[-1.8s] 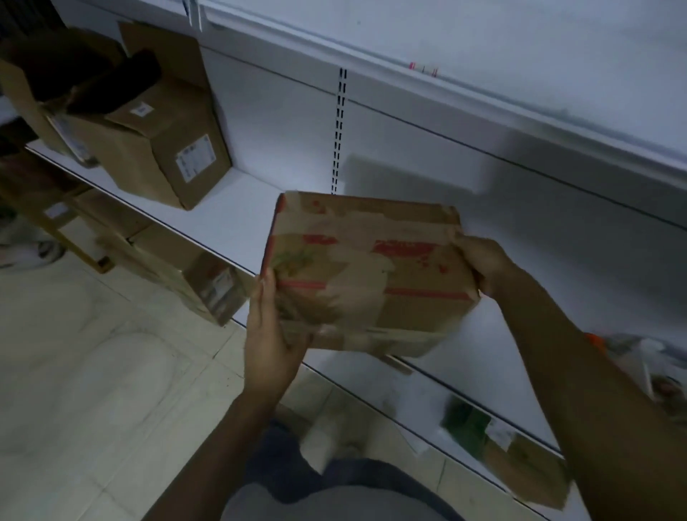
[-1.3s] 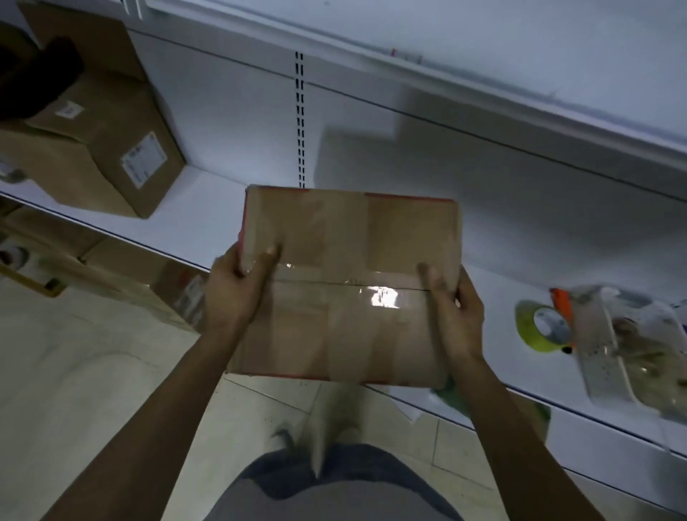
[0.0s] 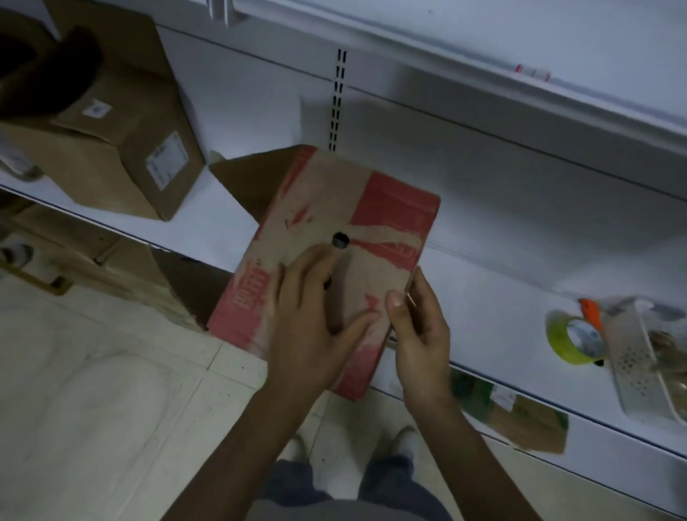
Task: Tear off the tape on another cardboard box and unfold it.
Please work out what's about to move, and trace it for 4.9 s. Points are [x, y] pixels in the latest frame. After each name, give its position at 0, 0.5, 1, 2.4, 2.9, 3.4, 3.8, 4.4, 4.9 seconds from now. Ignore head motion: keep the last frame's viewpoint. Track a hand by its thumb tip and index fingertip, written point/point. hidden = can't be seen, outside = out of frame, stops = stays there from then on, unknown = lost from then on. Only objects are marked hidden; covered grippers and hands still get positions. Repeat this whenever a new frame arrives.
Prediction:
cardboard box with red print: [327, 263] [338, 288] [336, 292] [360, 255] [406, 264] [453, 310] [426, 304] [421, 307] [432, 303]
strip of clear packing tape: [360, 281] [357, 315] [335, 304] [422, 339] [412, 260] [429, 294] [525, 305] [536, 296] [527, 318]
left hand: [378, 305]/[335, 246] [355, 321]/[257, 261] [359, 324]/[261, 278] [385, 259]/[357, 229] [381, 253]/[347, 165] [412, 303]/[407, 259] [408, 298]/[395, 260] [402, 325]/[382, 287] [499, 313]/[470, 281]
right hand: [393, 293]/[404, 260] [387, 330]/[401, 300] [343, 301]/[354, 295] [420, 297]/[419, 326] [401, 230]/[410, 263] [412, 258]/[404, 270] [535, 322]/[545, 316] [542, 308]/[539, 301] [512, 319]/[527, 320]

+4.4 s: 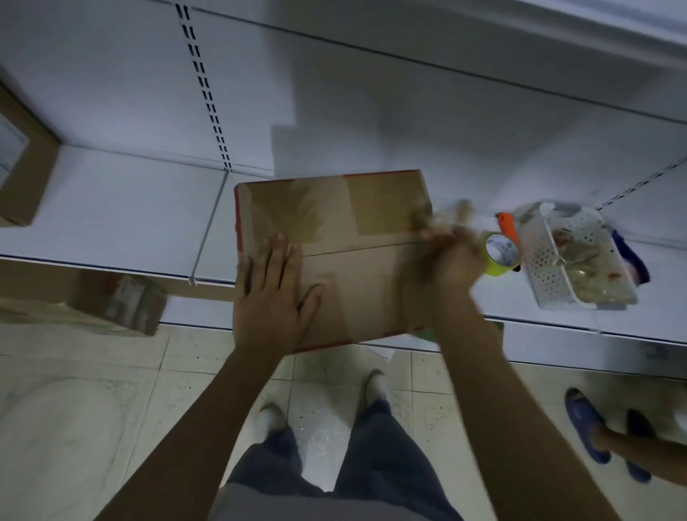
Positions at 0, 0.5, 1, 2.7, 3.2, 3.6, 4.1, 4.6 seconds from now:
cardboard box with red print: [335, 260] [345, 253] [359, 249] [416, 217] [436, 221] [425, 233] [383, 255] [207, 455]
strip of clear packing tape: [442, 223] [439, 246] [486, 259] [593, 260] hidden hidden hidden hidden
left hand: [317, 285]/[292, 249] [412, 248]/[381, 222] [457, 260]/[389, 219] [489, 265]/[450, 213] [513, 243]/[467, 208] [478, 264]/[450, 233] [388, 305]/[363, 295] outside
right hand: [449, 234]/[445, 228] [425, 252]/[440, 249] [488, 264]/[493, 262] [572, 264]/[594, 250] [533, 245]/[545, 231] [471, 231]/[470, 208] [510, 180]/[489, 191] [325, 355]/[313, 336]

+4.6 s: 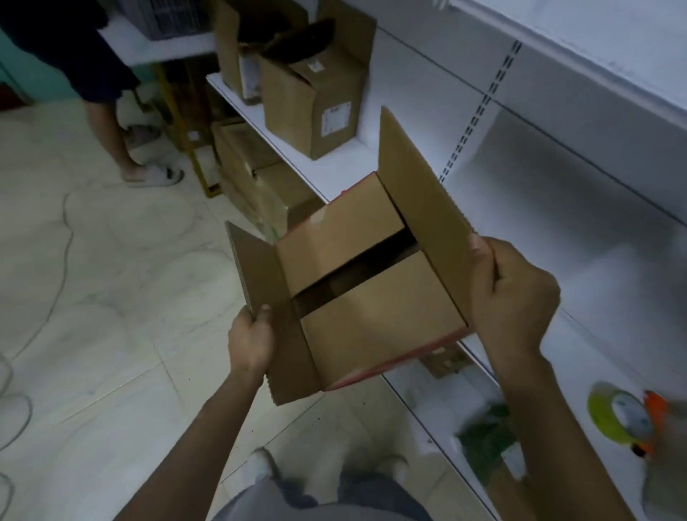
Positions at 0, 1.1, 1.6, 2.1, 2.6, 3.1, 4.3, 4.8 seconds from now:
cardboard box with red print: [360, 274] [73, 163] [72, 129] [44, 127] [62, 129] [118, 93] [163, 170] [229, 173]
left hand: [263, 304]/[268, 307] outside outside/[10, 113] outside [3, 103]/[10, 79] [29, 137]/[31, 143] [152, 119]/[153, 162] unknown
right hand: [483, 238]/[470, 245] [112, 152]/[148, 175] [122, 194]/[148, 156] [95, 72]/[118, 73] [122, 62]/[133, 82] [219, 89]/[223, 98] [171, 178]/[178, 185] [298, 184]/[309, 199]

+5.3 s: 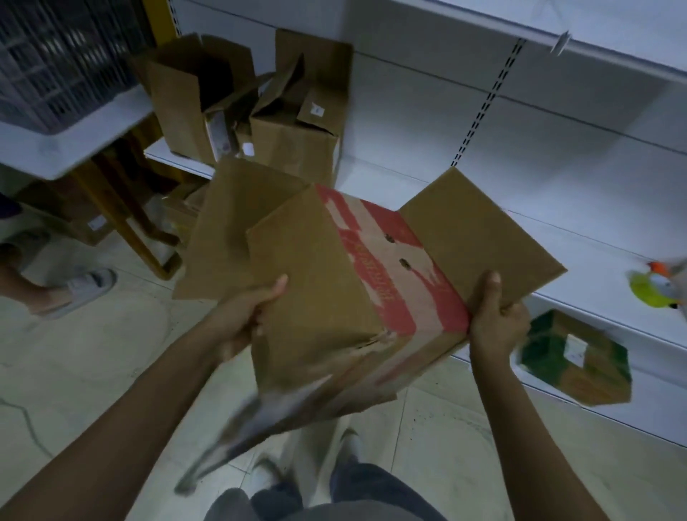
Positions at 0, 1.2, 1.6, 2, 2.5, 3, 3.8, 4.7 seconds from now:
cardboard box with red print: [360, 285] [305, 315] [361, 306] [290, 390] [308, 335] [438, 257] outside outside
left hand: [287, 275]/[283, 285] [308, 401]/[298, 375] [241, 339]/[262, 340] [316, 302]/[327, 292] [354, 214]/[351, 202] [360, 118]/[349, 100] unknown
right hand: [505, 274]/[495, 278] [414, 263]/[411, 258] [482, 283]/[481, 278] [371, 321]/[394, 274] [368, 263]/[388, 281] [518, 122]/[566, 152] unknown

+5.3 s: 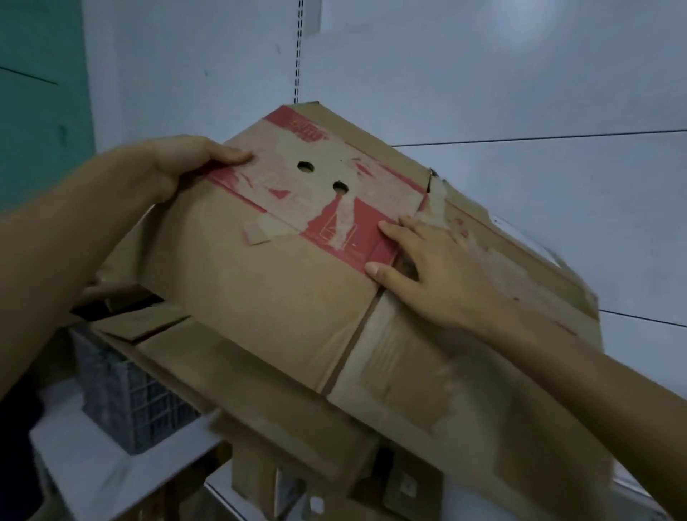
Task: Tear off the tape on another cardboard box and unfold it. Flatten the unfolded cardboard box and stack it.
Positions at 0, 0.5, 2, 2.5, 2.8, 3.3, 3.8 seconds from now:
cardboard box with red print: [370, 285] [307, 352] [360, 331] [360, 331] [360, 331] [360, 331] hidden
plain brown cardboard box: [392, 494] [392, 494] [392, 494] [392, 494] outside outside hidden
left hand: [257, 161]/[250, 174] [276, 281]/[274, 267] outside outside outside outside unknown
right hand: [368, 260]/[380, 216] [325, 323]/[340, 305] outside outside/[361, 498] unknown

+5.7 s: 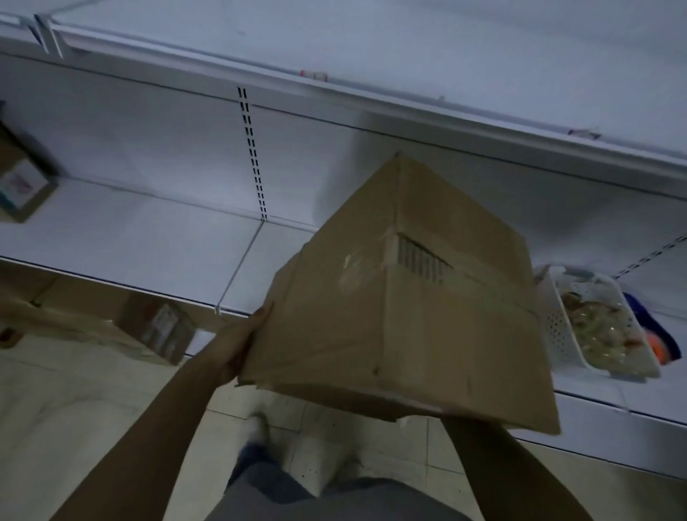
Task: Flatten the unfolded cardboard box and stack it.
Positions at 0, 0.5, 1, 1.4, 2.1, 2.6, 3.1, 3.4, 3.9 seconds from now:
plain brown cardboard box: [408, 301] [359, 263] [339, 274] [352, 256] [299, 227] outside hidden hidden outside
left hand: [274, 301]/[286, 322] [258, 244]/[260, 255] [263, 293]/[211, 262] [313, 297]/[285, 266] [249, 250]/[186, 249] outside unknown

